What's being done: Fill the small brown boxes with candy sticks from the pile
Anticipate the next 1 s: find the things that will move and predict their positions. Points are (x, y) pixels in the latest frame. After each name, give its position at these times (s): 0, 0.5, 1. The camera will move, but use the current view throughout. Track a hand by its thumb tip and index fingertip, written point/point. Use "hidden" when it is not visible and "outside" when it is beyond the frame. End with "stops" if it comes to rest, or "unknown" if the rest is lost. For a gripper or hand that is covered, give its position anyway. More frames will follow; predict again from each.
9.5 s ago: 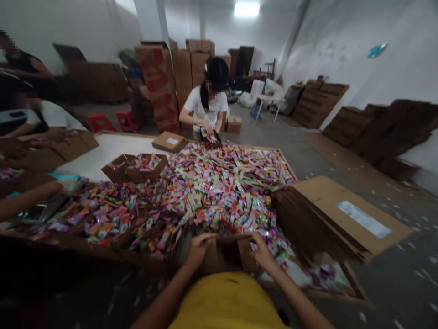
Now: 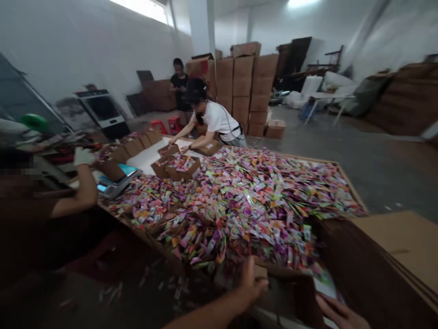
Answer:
left hand: (268, 284)/(260, 258) (263, 273)/(265, 266) (258, 284)/(268, 274)
right hand: (314, 294)/(318, 296) (299, 322)/(302, 284) (287, 304)/(289, 303)

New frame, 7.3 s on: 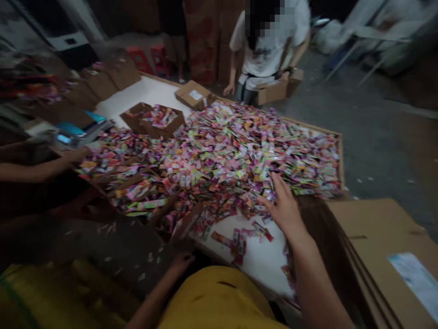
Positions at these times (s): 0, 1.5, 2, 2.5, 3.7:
small brown cardboard box: (390, 265) outside hidden (273, 306) (246, 278)

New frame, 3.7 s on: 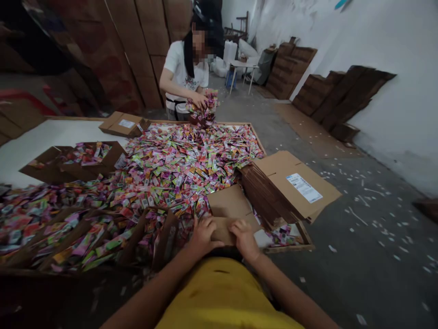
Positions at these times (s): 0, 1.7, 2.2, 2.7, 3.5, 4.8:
small brown cardboard box: (223, 234) (213, 231) (208, 232) (205, 233) hidden (204, 227)
left hand: (222, 245)/(216, 230) (199, 235)/(189, 224) unknown
right hand: (235, 230)/(231, 232) (282, 190)/(287, 185) (183, 192)/(177, 187) (229, 195)/(238, 186) unknown

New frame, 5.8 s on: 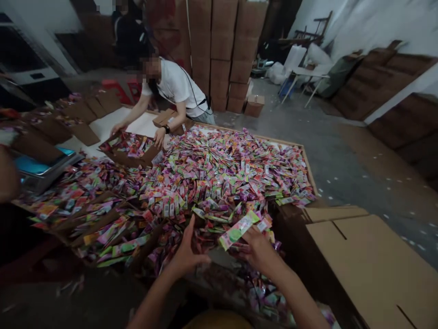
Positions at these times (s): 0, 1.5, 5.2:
handful of colorful candy sticks: (236, 230) (220, 236) hidden
right hand: (242, 252)/(231, 237) (234, 246)/(224, 240) unknown

